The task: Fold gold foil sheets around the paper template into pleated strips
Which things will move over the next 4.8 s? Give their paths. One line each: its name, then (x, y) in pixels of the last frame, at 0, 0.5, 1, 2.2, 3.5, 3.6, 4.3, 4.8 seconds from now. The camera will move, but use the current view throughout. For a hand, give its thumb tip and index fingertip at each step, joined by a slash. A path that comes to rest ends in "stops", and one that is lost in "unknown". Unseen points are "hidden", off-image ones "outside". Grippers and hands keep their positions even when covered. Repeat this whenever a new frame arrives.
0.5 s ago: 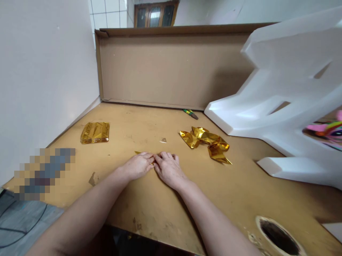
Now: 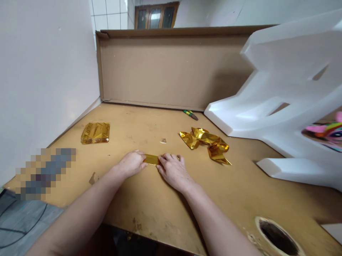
left hand: (145, 163)/(144, 163) (142, 161)/(141, 162) (150, 166)/(156, 163) (140, 161)/(142, 160) (139, 155)/(141, 157) (139, 154)/(142, 155) (146, 161)/(149, 164) (148, 163)/(149, 165)
right hand: (157, 164)/(158, 162) (160, 164)/(161, 163) (160, 164)/(159, 162) (157, 167)/(154, 159) (157, 159)/(154, 160) (158, 158)/(154, 158) (159, 158)/(156, 156) (151, 166)/(150, 165)

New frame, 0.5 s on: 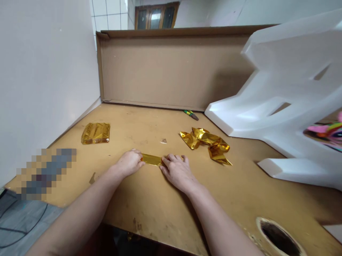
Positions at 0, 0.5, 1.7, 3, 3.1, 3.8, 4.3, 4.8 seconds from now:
left hand: (142, 162)/(141, 162) (150, 166)/(156, 163) (140, 161)/(142, 161) (139, 155)/(142, 158) (139, 154)/(142, 156) (147, 161)/(149, 164) (148, 164)/(149, 165) (143, 162)/(142, 165)
right hand: (161, 164)/(161, 163) (161, 164)/(160, 163) (157, 168)/(154, 159) (158, 159)/(154, 160) (159, 158)/(154, 158) (159, 158)/(157, 156) (151, 167)/(150, 166) (161, 167)/(159, 171)

